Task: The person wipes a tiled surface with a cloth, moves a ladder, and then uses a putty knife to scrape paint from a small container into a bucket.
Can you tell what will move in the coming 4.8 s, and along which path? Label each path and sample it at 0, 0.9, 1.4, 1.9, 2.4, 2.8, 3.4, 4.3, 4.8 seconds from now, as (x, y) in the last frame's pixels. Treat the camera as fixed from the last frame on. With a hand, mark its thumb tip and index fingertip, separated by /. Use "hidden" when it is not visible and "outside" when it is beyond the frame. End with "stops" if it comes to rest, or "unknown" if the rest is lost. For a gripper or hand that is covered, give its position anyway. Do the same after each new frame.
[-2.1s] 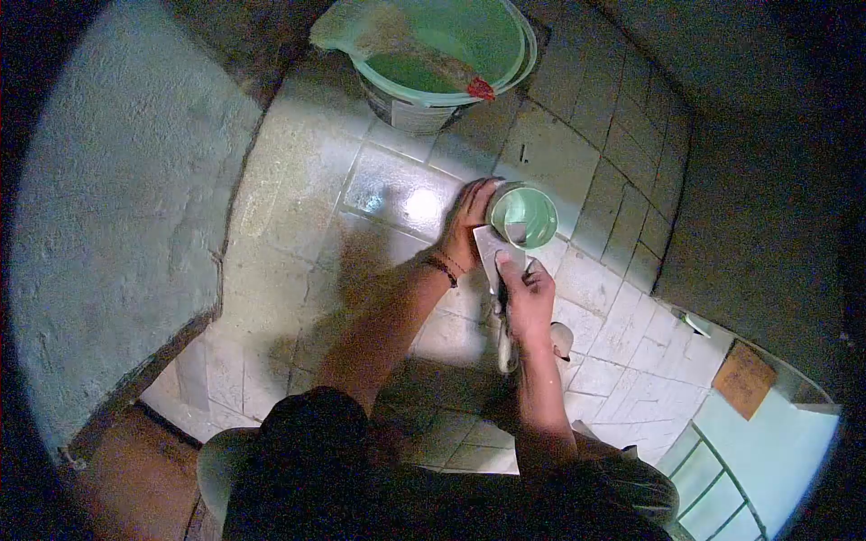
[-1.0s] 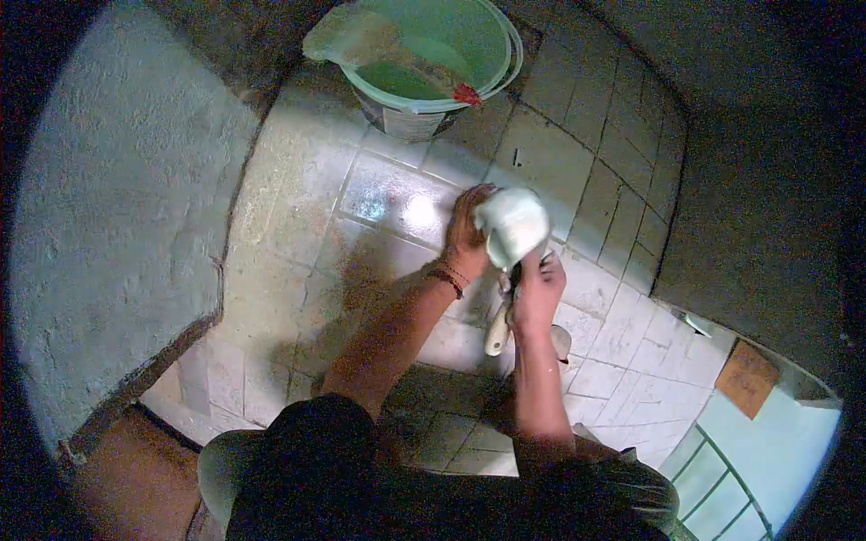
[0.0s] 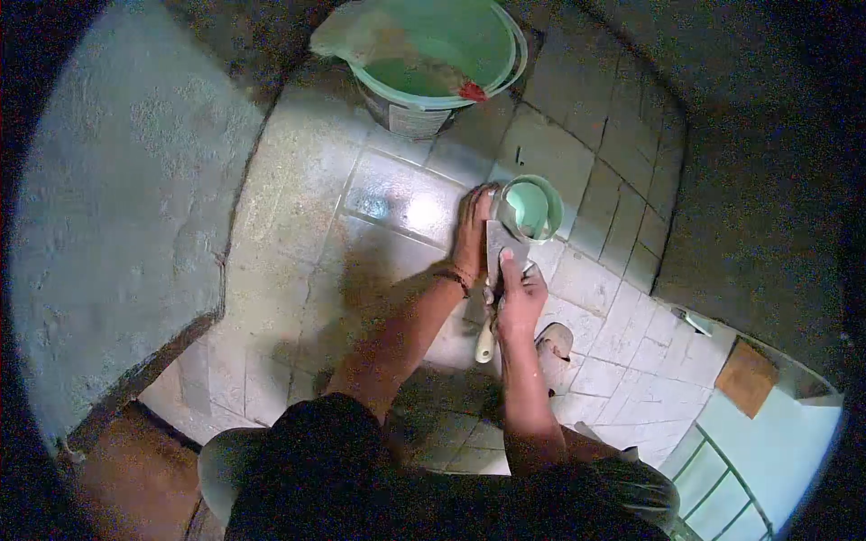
small clear plastic container with green paint: (524, 210) (525, 207) (515, 222) (509, 233) (527, 239) (521, 231) (511, 241) (509, 216) (511, 215)
metal putty knife with cream handle: (498, 277) (511, 276) (601, 261) (609, 219) (610, 246) (588, 234) (579, 226) (569, 214) (574, 193)
left hand: (507, 227)/(492, 189) (510, 229)/(491, 185) (504, 248)/(503, 189) (484, 256)/(486, 192) (513, 231)/(492, 216) (503, 206)/(484, 209) (516, 278)/(486, 224) (520, 246)/(492, 198) (519, 247)/(485, 199)
right hand: (507, 252)/(503, 262) (517, 248)/(516, 255) (595, 257)/(602, 270) (607, 233)/(618, 220) (620, 250)/(621, 224) (595, 241)/(594, 212) (592, 230)/(586, 206) (576, 209)/(574, 194) (577, 196)/(577, 186)

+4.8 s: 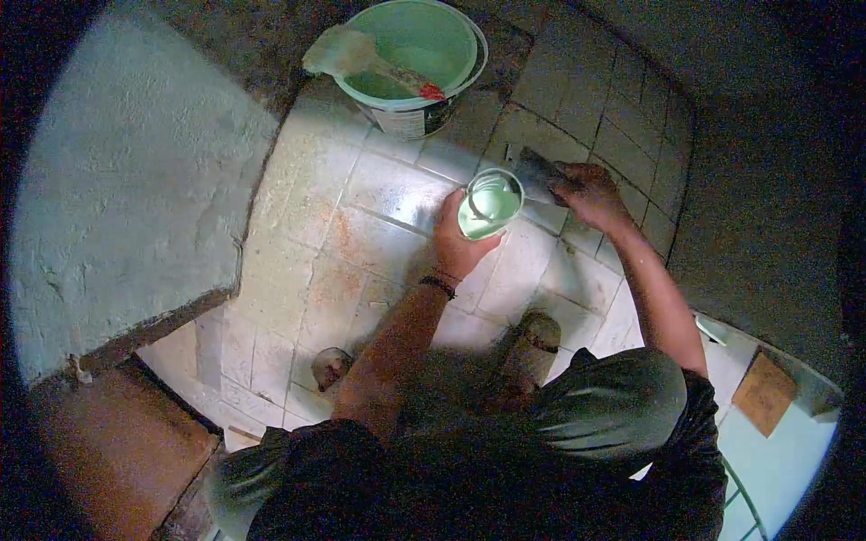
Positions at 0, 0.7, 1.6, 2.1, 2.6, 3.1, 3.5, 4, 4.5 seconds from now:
small clear plastic container with green paint: (490, 204) (476, 245) (499, 249) (493, 249) (482, 245) (480, 244) (483, 249) (490, 243) (490, 243)
metal putty knife with cream handle: (549, 181) (562, 226) (523, 171) (520, 178) (537, 190) (542, 197) (553, 208) (556, 198) (548, 191)
left hand: (499, 235)/(465, 189) (447, 261)/(466, 209) (495, 274)/(505, 240) (485, 276)/(492, 236) (498, 263)/(460, 215) (493, 252)/(465, 222) (496, 256)/(476, 224) (503, 255)/(481, 220) (498, 252)/(484, 222)
right hand: (549, 183)/(555, 175) (567, 211)/(556, 200) (523, 175)/(528, 152) (515, 190)/(514, 171) (511, 211)/(521, 190) (521, 215)/(533, 193) (533, 223)/(543, 205) (532, 217)/(545, 200) (526, 209)/(538, 194)

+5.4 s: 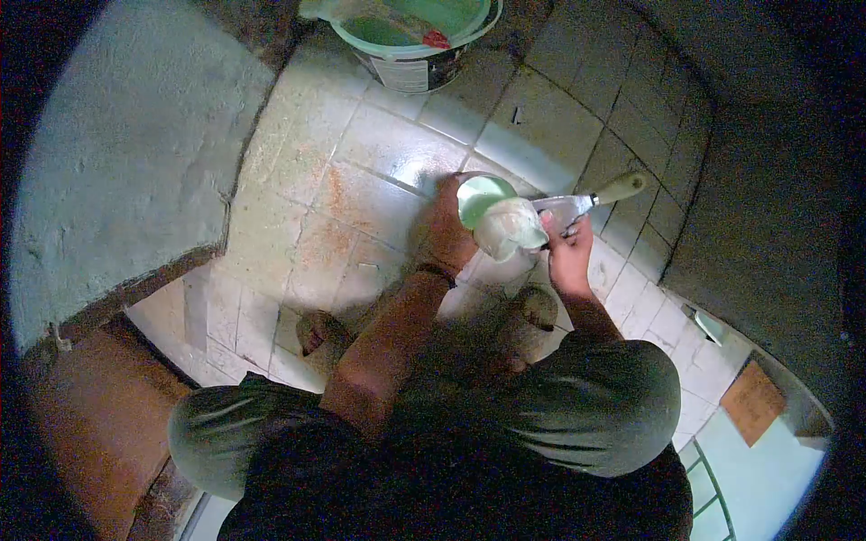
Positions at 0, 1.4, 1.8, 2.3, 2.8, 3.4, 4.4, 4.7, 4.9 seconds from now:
metal putty knife with cream handle: (570, 207) (561, 185) (563, 195) (567, 218) (567, 208) (566, 196) (563, 225) (563, 218) (561, 212)
right hand: (543, 212)/(555, 202) (533, 193)/(544, 186) (536, 201)/(545, 196) (542, 221)/(551, 217) (542, 210)/(548, 208) (545, 200)/(550, 199) (541, 226)/(539, 229) (542, 217)/(540, 220) (539, 208)/(539, 208)

